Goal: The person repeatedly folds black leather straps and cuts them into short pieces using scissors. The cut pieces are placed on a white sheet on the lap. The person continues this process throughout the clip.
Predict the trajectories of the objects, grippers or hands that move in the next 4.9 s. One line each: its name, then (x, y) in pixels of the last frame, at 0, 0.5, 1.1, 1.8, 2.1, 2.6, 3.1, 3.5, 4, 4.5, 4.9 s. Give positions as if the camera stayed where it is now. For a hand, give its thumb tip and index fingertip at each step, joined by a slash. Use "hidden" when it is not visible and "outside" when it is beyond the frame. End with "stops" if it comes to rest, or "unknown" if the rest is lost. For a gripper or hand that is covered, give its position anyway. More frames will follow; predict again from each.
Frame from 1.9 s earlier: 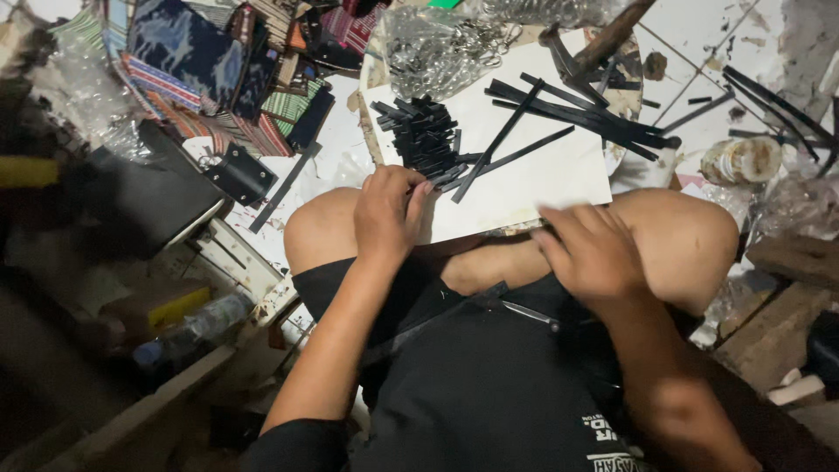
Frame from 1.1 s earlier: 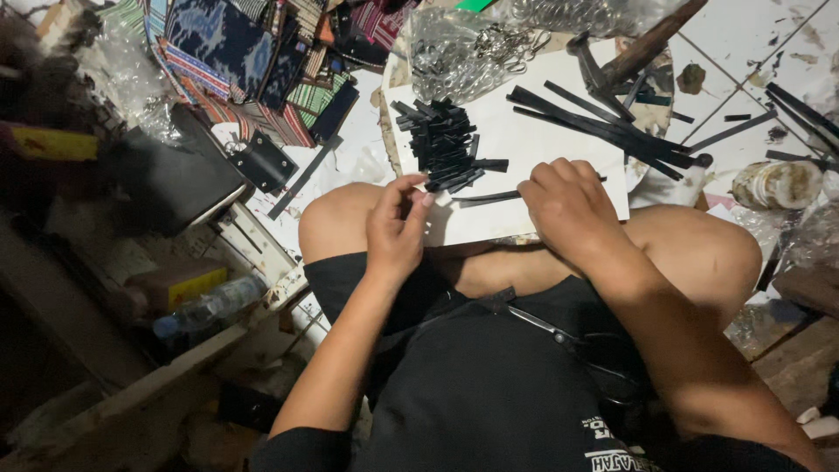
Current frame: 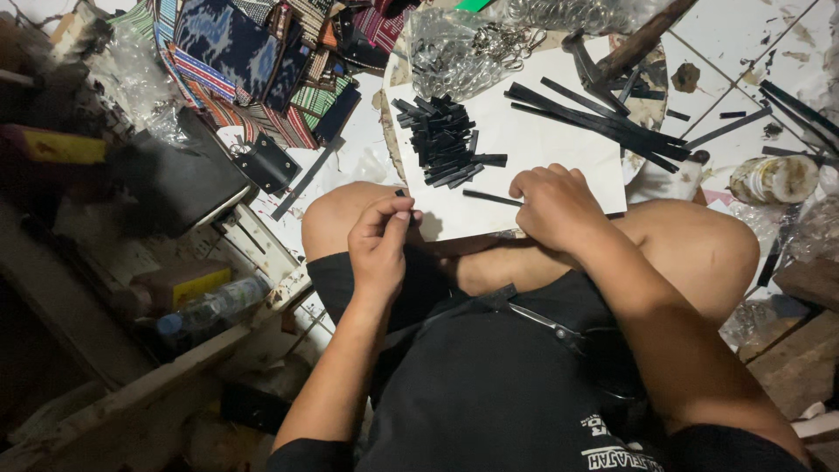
pair of black leather straps: (535, 206) (528, 245) (538, 262) (528, 262) (527, 266) (525, 257) (525, 254) (535, 250) (537, 247) (538, 248) (526, 243)
short black leather piece: (401, 194) (477, 204) (494, 205) (497, 216) (508, 235) (496, 240) (498, 239) (497, 237) (478, 222) (480, 222) hidden
left hand: (400, 211)/(404, 204) (484, 228)/(479, 198) (501, 238)/(500, 214) (499, 248)/(501, 223) (508, 272)/(510, 250) (494, 250)/(497, 230) (498, 250)/(500, 224) (501, 241)/(497, 223) (478, 220)/(475, 206) (479, 221)/(475, 205) (470, 221)/(469, 207)
right hand: (527, 209)/(519, 196) (522, 247)/(522, 222) (520, 248)/(516, 236) (518, 251)/(513, 239) (513, 256)/(499, 254) (514, 261)/(519, 261) (511, 253)/(515, 254) (503, 258)/(509, 254) (510, 251)/(508, 226) (514, 248)/(508, 230) (512, 249)/(509, 237)

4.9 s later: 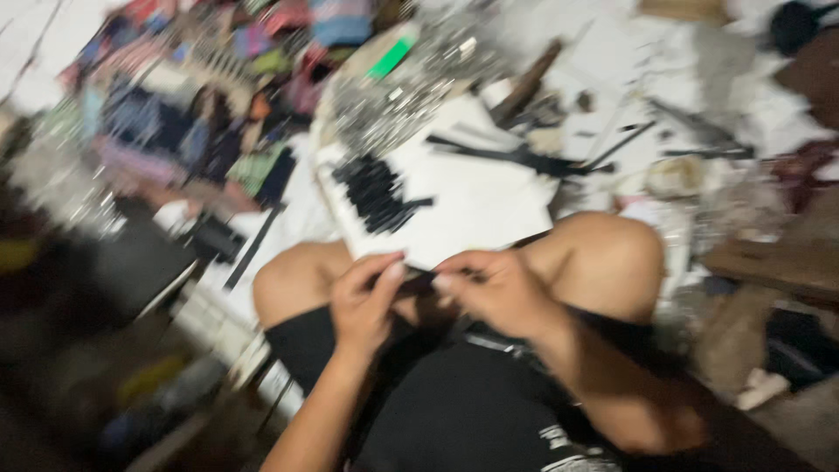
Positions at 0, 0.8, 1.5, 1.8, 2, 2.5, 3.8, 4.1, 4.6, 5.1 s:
black-handled metal scissors: (514, 349) (514, 349) (514, 349) (514, 349) (514, 349) (514, 349) (462, 288) (465, 281) (526, 357) (509, 356)
pair of black leather straps: (452, 278) (480, 292) (485, 272) (488, 264) (466, 236) (461, 211) (462, 219) (448, 196) stops
left hand: (400, 266)/(397, 253) (444, 306)/(450, 285) (443, 298)/(445, 308) (435, 285)/(442, 290) (425, 268)/(426, 271) (420, 245)/(425, 247) (419, 256)/(422, 251) (412, 244)/(415, 239) (380, 226)/(377, 224) (353, 234)/(354, 228)
right hand: (442, 286)/(438, 274) (460, 299)/(464, 299) (463, 299)/(456, 296) (469, 302)/(463, 269) (534, 331)/(558, 336) (571, 394)/(586, 370) (453, 306)/(469, 322) (461, 313)/(479, 325) (575, 389)/(576, 364) (466, 231)/(457, 214)

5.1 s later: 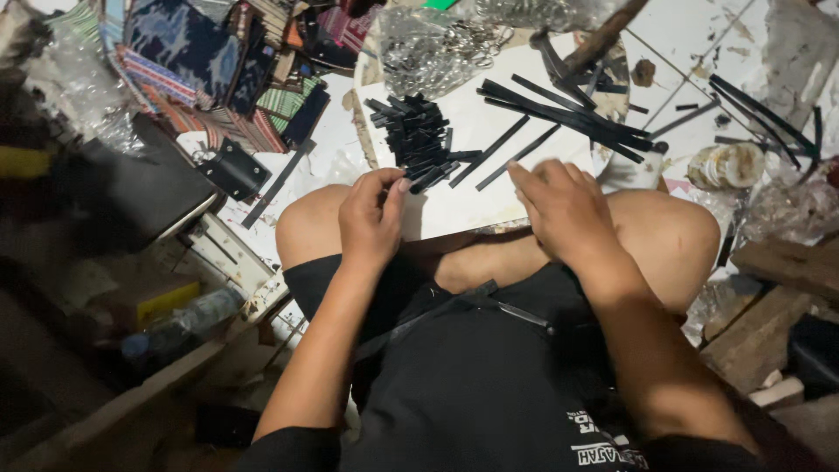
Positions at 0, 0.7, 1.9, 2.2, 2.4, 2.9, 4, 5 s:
pair of black leather straps: (503, 153) (477, 163) (490, 210) (495, 236) (502, 252) (498, 274) (505, 253) (518, 259)
short black leather piece: hidden (391, 205) (452, 180) (465, 189) (470, 199) (477, 218) (479, 234) hidden
left hand: (400, 182)/(401, 176) (393, 215)/(387, 207) (458, 206)/(454, 184) (467, 218)/(465, 197) (469, 226)/(470, 206) (474, 243)/(478, 230) (475, 237)/(483, 225) (501, 259)/(507, 249)
right hand: (517, 194)/(510, 174) (485, 165)/(490, 165) (488, 210)/(484, 197) (485, 227)/(481, 215) (484, 239)/(481, 228) (482, 243)/(482, 237) (491, 246)/(499, 231) (502, 261)/(513, 263)

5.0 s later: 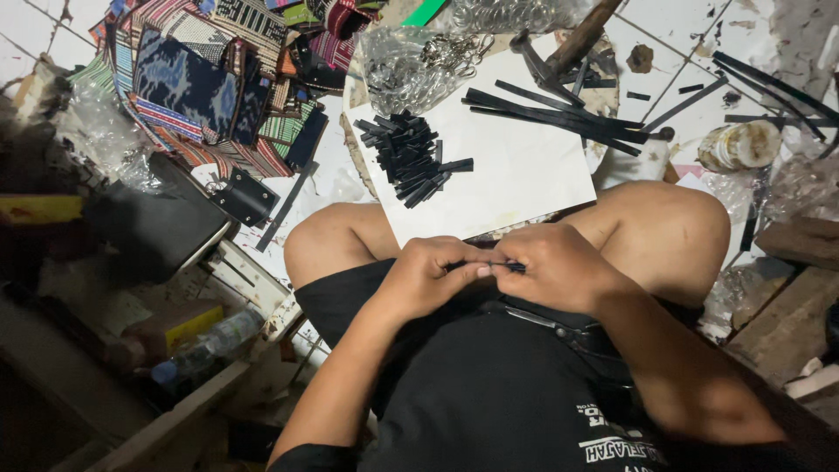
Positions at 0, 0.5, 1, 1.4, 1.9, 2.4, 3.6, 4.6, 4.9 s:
black-handled metal scissors: (560, 330) (560, 330) (569, 331) (543, 284) (507, 252) (510, 248) (551, 319) stops
pair of black leather straps: (511, 266) (474, 196) (485, 182) (499, 192) (516, 196) (517, 188) (484, 147) (495, 207) (491, 222)
short black leather piece: hidden hidden hidden hidden hidden hidden (407, 195) (455, 187) (471, 190)
left hand: (492, 269)/(497, 258) (443, 213)/(446, 216) (447, 201)/(451, 209) (458, 214)/(460, 212) (472, 218)/(473, 214) (474, 210)/(475, 207) (396, 206)/(396, 201) (471, 221)/(463, 194) (479, 216)/(476, 202)
right hand: (497, 268)/(509, 269) (584, 313)/(598, 316) (615, 375)/(616, 339) (520, 304)/(537, 315) (492, 287)/(507, 282) (499, 277)/(513, 284) (515, 190)/(492, 165) (500, 201)/(489, 201) (492, 230)/(486, 215)

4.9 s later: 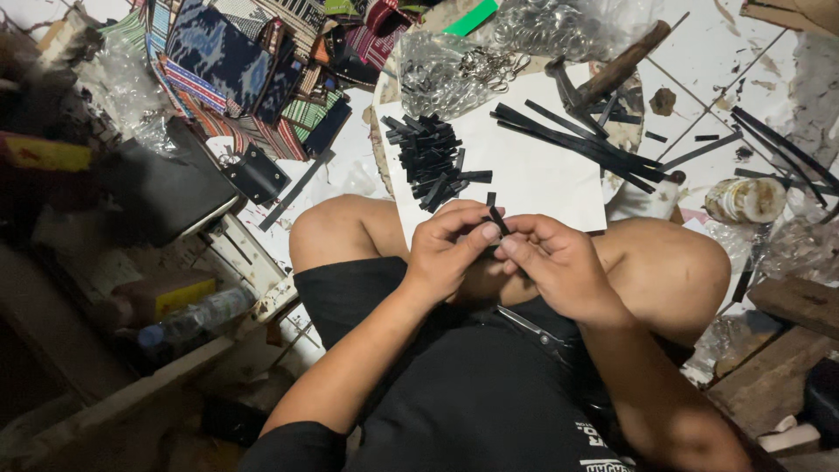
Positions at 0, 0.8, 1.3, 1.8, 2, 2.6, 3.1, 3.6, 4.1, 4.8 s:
pair of black leather straps: (507, 235) (505, 252) (506, 260) (559, 230) (524, 253) (512, 255) (515, 257) (512, 251) (511, 250) (530, 260)
short black leather piece: (492, 201) (496, 211) (499, 232) (504, 245) (505, 245) (501, 251) (492, 244) (480, 235) (484, 238) (498, 256)
left hand: (496, 228)/(495, 213) (497, 243)/(500, 222) (494, 263)/(499, 243) (506, 255)/(508, 234) (510, 258)/(509, 232) (508, 268)/(508, 237) (495, 251)/(495, 233) (479, 235)/(481, 224) (485, 242)/(484, 227) (496, 282)/(496, 236)
right hand: (506, 243)/(501, 227) (506, 249)/(500, 248) (503, 266)/(499, 267) (568, 214)/(561, 200) (529, 254)/(525, 237) (513, 259)/(519, 246) (523, 243)/(521, 229) (503, 276)/(513, 235) (522, 260)/(520, 240) (527, 263)/(528, 253)

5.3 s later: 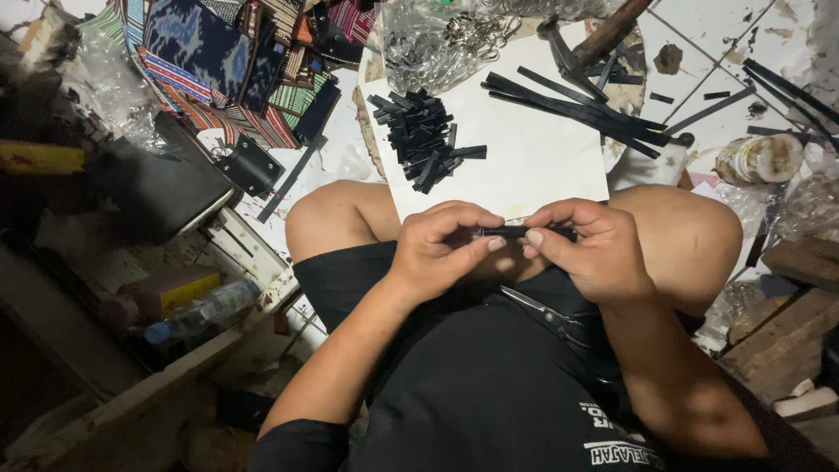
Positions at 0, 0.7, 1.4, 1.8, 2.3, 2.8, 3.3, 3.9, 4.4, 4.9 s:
black-handled metal scissors: (549, 316) (549, 316) (549, 316) (552, 328) (525, 274) (522, 253) (536, 260) (543, 326) stops
pair of black leather straps: (522, 232) (517, 237) (491, 195) (499, 190) (504, 197) (521, 199) (497, 147) (497, 147) (497, 147) (495, 135)
left hand: (498, 240)/(497, 220) (504, 239)/(508, 231) (472, 203)/(472, 208) (478, 202)/(480, 201) (477, 213)/(478, 204) (499, 207)/(499, 197) (449, 190)/(442, 170) (429, 173)/(428, 168) (435, 221)/(433, 214) (453, 206)/(449, 204)
right hand: (528, 235)/(529, 222) (525, 250)/(519, 223) (594, 322)/(601, 328) (589, 372)/(612, 364) (503, 301)/(515, 301) (504, 276)/(521, 292) (514, 294)/(529, 287) (583, 296)/(602, 303) (502, 152)/(507, 120) (504, 151)/(510, 131)

